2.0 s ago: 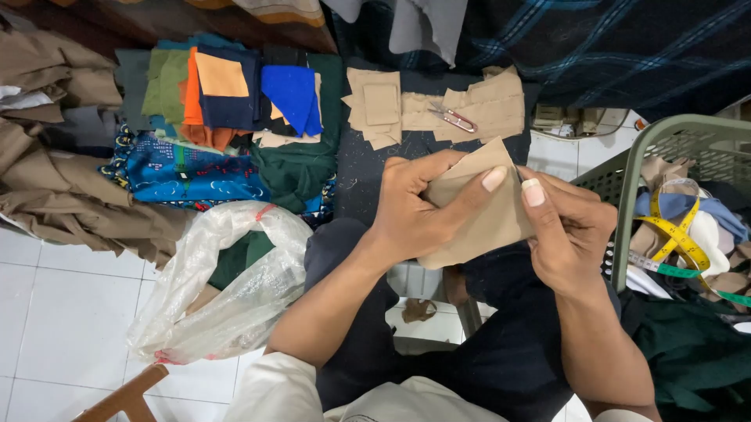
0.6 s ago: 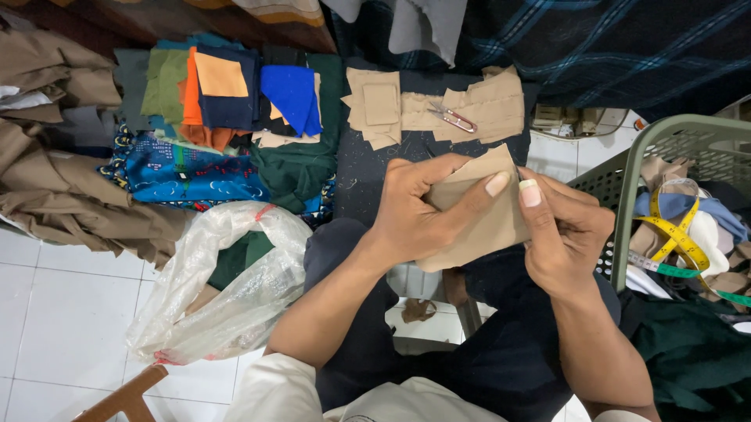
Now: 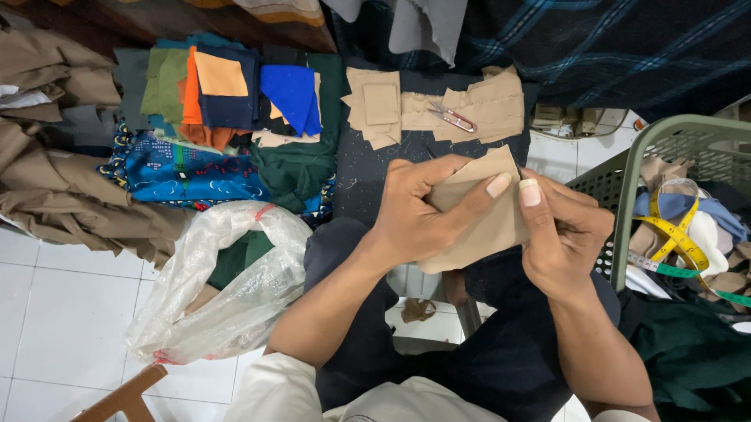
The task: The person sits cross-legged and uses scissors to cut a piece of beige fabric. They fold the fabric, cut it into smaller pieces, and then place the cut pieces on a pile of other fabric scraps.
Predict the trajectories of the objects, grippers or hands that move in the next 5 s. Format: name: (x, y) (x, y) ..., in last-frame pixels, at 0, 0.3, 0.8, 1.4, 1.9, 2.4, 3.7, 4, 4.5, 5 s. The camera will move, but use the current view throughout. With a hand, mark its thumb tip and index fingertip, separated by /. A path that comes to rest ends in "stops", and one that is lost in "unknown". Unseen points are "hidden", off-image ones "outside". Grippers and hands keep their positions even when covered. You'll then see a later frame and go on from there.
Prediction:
large pointed beige fabric piece: (483, 217) (480, 211) (481, 210) (469, 211) (513, 157) (509, 115) (465, 226) stops
silver thread snips with black blades: (520, 177) (523, 178) (546, 200) (552, 191) (644, 143) (640, 136) (517, 186) (509, 184) (541, 208) (562, 194)
left hand: (499, 183)/(472, 209) (496, 176)/(461, 206) (483, 166)/(486, 163) (494, 168)/(497, 171) (472, 176)/(463, 175) (431, 109)/(435, 118) (473, 165)/(480, 177) (473, 167)/(477, 181) (481, 171)/(481, 184) (485, 176)/(477, 192)
right hand: (529, 186)/(518, 171) (537, 189)/(514, 170) (515, 186)/(513, 191) (513, 169)/(514, 182) (615, 122)/(604, 132) (617, 114)/(610, 129) (520, 187)/(519, 163) (513, 182)/(508, 165) (510, 195)/(522, 155) (534, 166)/(536, 176)

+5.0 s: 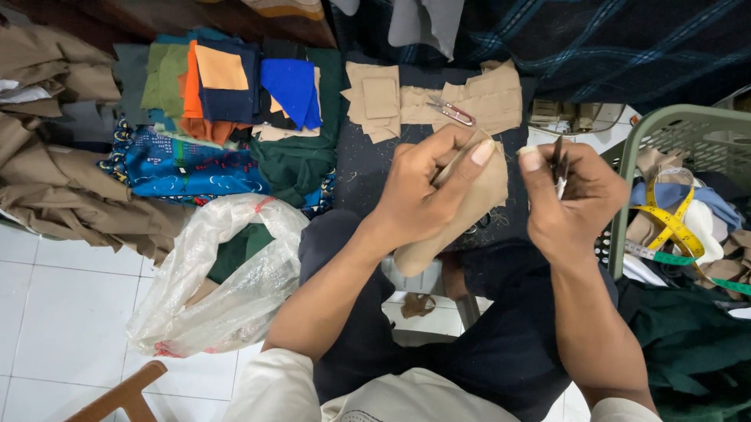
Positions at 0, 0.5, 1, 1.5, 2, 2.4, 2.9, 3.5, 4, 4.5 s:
large pointed beige fabric piece: (462, 206) (454, 199) (453, 201) (456, 187) (449, 182) (443, 178) (439, 176) (441, 176) (441, 174) (411, 153)
silver thread snips with black blades: (560, 176) (546, 173) (542, 181) (540, 175) (551, 164) (506, 167) (498, 170) (499, 169) (504, 167) (572, 122)
left hand: (485, 152)/(477, 171) (464, 132)/(467, 147) (470, 148)/(465, 142) (492, 175)/(483, 113) (486, 167)/(474, 105) (476, 163)/(459, 102) (475, 170)/(446, 117) (477, 168)/(449, 118) (478, 165)/(447, 117) (438, 110)/(392, 140)
right hand: (532, 148)/(534, 158) (496, 169)/(501, 151) (493, 167)/(497, 173) (503, 156)/(502, 173) (515, 151)/(506, 158) (514, 168)/(499, 145) (510, 181)/(502, 160) (509, 180)/(504, 160) (512, 174)/(507, 158) (550, 118)/(549, 152)

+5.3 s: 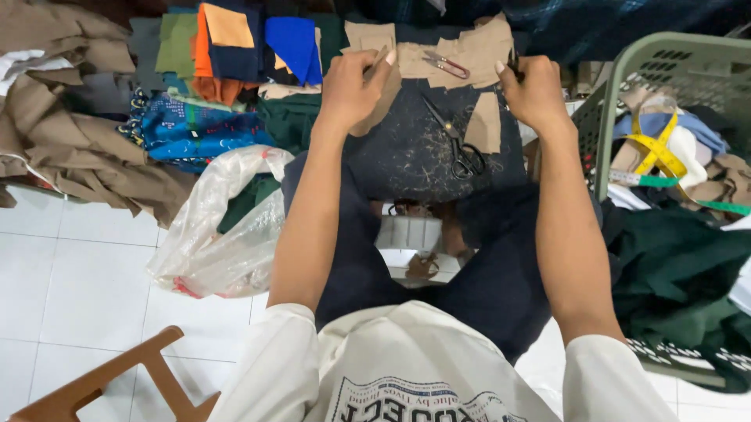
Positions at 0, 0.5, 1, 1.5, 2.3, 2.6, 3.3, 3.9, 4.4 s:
large pointed beige fabric piece: (378, 96) (377, 124) (371, 170) (367, 171) stops
silver thread snips with black blades: (514, 66) (499, 108) (493, 119) (487, 128) stops
large black tailor scissors: (454, 138) (454, 138) (454, 138) (450, 128) (455, 126) (460, 126) (510, 137) (510, 129) (509, 128)
left hand: (392, 56)/(364, 86) (388, 91)/(365, 113) (354, 128)/(351, 157) (355, 135)/(353, 160) (350, 137)/(345, 162) stops
right hand: (499, 63)/(527, 90) (492, 111)/(495, 122) (488, 124)/(495, 127) (453, 163)/(465, 150) (467, 156)/(466, 159) (466, 156)/(469, 163) (496, 153)/(504, 152) (498, 159)/(507, 152) (498, 162)/(508, 153)

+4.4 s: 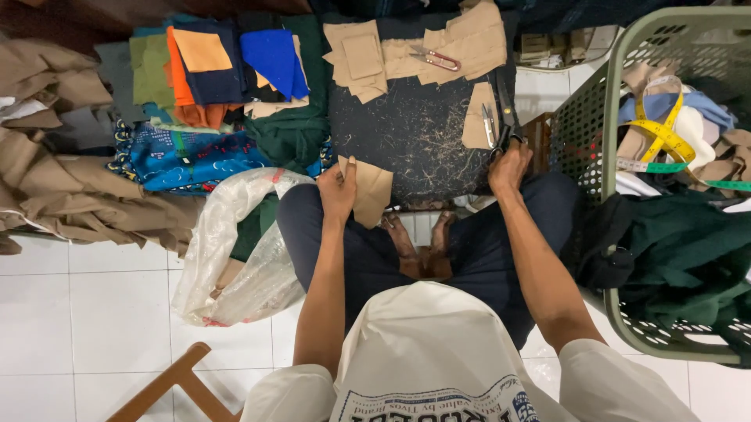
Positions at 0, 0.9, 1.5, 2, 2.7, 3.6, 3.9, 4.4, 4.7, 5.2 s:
large pointed beige fabric piece: (370, 190) (370, 190) (368, 145) (383, 140) (367, 139) stops
left hand: (348, 159)/(348, 184) (348, 159)/(351, 185) (361, 103)/(344, 124) (395, 112)/(384, 96) (431, 164)/(430, 161) (427, 178)/(437, 163) (425, 203)/(428, 197) (424, 220)/(438, 191) (429, 216)/(433, 212) (432, 199)/(438, 190)
right hand: (500, 154)/(509, 144) (444, 140)/(451, 121) (443, 177)/(448, 171) (452, 196)/(440, 190) (458, 157)/(459, 143) (438, 210)/(439, 196) (450, 199)/(452, 189) (427, 230)/(434, 216) (455, 201)/(474, 188) (414, 226)/(418, 218)

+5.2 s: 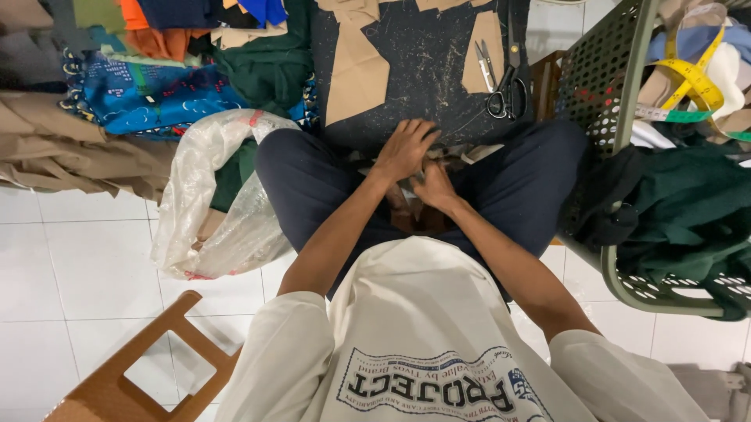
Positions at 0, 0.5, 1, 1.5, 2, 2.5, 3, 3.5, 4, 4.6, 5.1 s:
large pointed beige fabric piece: (356, 75) (356, 75) (362, 69) (387, 69) (393, 71) (393, 77) (385, 95) (388, 91) (388, 79) (389, 86) (378, 82)
silver thread snips with black blades: (486, 67) (486, 67) (486, 67) (486, 67) (486, 67) (486, 67) (486, 67) (486, 67) (486, 67) (482, 57) (475, 48)
small tapered beige fabric piece: (481, 55) (481, 55) (481, 55) (481, 55) (481, 55) (481, 55) (481, 55) (481, 55) (481, 55) (481, 55) (482, 36)
left hand: (429, 146)/(436, 137) (432, 169)/(427, 163) (355, 64)/(331, 52) (383, 59)/(384, 51) (371, 81)/(374, 66) (375, 86)/(380, 73) (370, 83)/(378, 69) (389, 84)/(392, 75) (383, 72)/(394, 72) (384, 77)/(381, 69) (371, 79)/(365, 61)
right hand: (408, 176)/(413, 167) (460, 133)/(477, 126) (415, 148)/(418, 148) (412, 64)/(416, 59) (416, 71)/(416, 62) (413, 85)/(410, 64) (426, 76)/(405, 77) (411, 87)/(410, 66) (406, 91)/(400, 81) (459, 89)/(471, 77) (474, 64)/(479, 61)

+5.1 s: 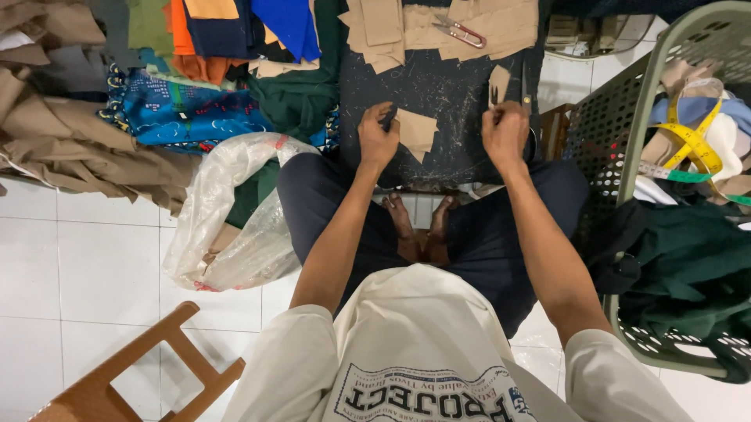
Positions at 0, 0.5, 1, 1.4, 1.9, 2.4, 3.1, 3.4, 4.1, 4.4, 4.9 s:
small tapered beige fabric piece: (499, 89) (468, 122) (447, 120) (437, 116) (438, 121) (420, 109) (423, 126) (422, 128) (421, 132) (423, 133) (426, 137)
small tapered beige fabric piece: hidden hidden hidden hidden hidden (457, 113) (464, 90) stops
left hand: (395, 120)/(390, 103) (448, 104)/(451, 122) (443, 111)/(444, 106) (426, 113)/(430, 110) (428, 119)/(434, 119) (414, 110)/(418, 122) (417, 114)/(421, 126) (420, 137)/(421, 129) (415, 113)/(421, 113) (422, 122)/(421, 114) (423, 116)/(430, 123)
right hand: (490, 113)/(495, 111) (500, 114)/(494, 111) (454, 154)/(456, 144) (450, 192)/(452, 188) (462, 127)/(460, 120) (473, 103)/(470, 103) (428, 121)/(429, 103) (431, 124)/(434, 103) (437, 128)/(428, 123) (439, 139)/(429, 127) (440, 135)/(437, 126)

